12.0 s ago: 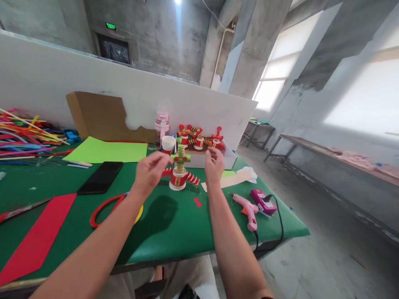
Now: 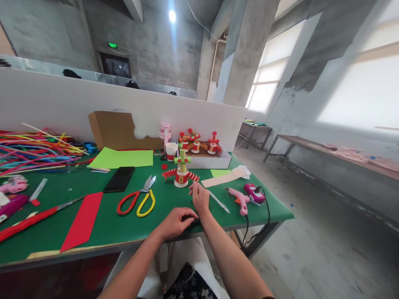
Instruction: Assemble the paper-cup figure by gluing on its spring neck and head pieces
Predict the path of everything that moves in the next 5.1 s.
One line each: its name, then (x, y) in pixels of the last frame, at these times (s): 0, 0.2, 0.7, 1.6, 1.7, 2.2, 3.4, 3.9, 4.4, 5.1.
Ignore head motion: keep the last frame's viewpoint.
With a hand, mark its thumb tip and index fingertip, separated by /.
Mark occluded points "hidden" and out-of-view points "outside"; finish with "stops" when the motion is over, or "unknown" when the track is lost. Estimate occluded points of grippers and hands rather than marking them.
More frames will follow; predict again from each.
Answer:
red paper strip: (83, 220) (83, 220) (83, 220) (83, 220) (83, 220) (83, 220) hidden hidden hidden (116, 228)
left hand: (193, 222)/(199, 223) (192, 221)/(198, 223) (193, 223)/(198, 224) (160, 157)/(162, 154) (159, 157)/(162, 155) (154, 158)/(157, 155) unknown
right hand: (194, 182)/(189, 191) (183, 189)/(185, 199) (183, 189)/(184, 199) (219, 170)/(215, 175) (233, 175)/(229, 181) (213, 184)/(212, 191) (163, 211)/(165, 217) (163, 211)/(165, 216) (162, 211)/(164, 217) (183, 161)/(189, 155)

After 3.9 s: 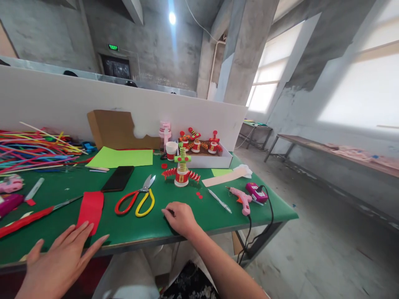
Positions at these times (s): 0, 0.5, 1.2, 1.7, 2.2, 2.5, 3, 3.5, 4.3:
right hand: (163, 211)/(165, 216) (162, 211)/(164, 217) (183, 160)/(190, 153) (177, 160)/(182, 151) (175, 159)/(179, 155) (175, 159)/(179, 156) (177, 159)/(181, 157) (178, 160)/(180, 158) (177, 163)/(180, 158)

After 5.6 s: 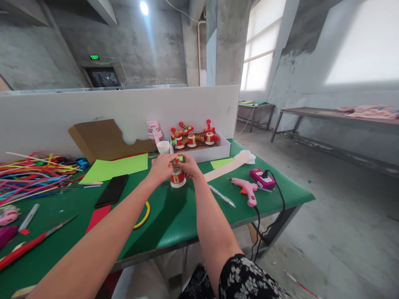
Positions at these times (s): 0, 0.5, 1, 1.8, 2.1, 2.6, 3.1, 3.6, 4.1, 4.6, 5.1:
left hand: (169, 163)/(178, 157) (168, 163)/(178, 158) (168, 163)/(178, 157) (168, 163)/(178, 157) (168, 164)/(178, 157) (167, 161)/(176, 151) (165, 159)/(173, 146) (157, 156)/(164, 141) (162, 157)/(172, 147) stops
right hand: (170, 162)/(174, 157) (170, 162)/(174, 157) (171, 162)/(175, 157) (171, 162)/(174, 157) (171, 162)/(174, 157) (170, 162)/(175, 153) (170, 160)/(175, 151) (186, 143)/(179, 147) (171, 159)/(176, 152) (173, 160)/(176, 154) (170, 158)/(176, 151)

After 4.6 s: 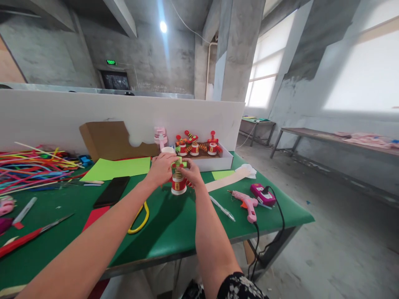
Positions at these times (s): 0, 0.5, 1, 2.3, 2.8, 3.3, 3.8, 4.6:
red paper strip: (94, 216) (94, 216) (94, 216) (94, 216) (94, 216) (84, 243) (125, 274) (114, 287)
left hand: (168, 167)/(180, 158) (167, 165)/(179, 156) (166, 162)/(176, 152) (165, 238)/(175, 229) (148, 263)/(167, 252) (68, 280)/(86, 266) outside (107, 279)/(104, 280)
right hand: (176, 167)/(179, 161) (174, 165)/(180, 159) (183, 157)/(182, 157) (146, 229)/(136, 233) (146, 230)/(139, 237) (138, 239)/(141, 247) (118, 290)/(117, 294) outside

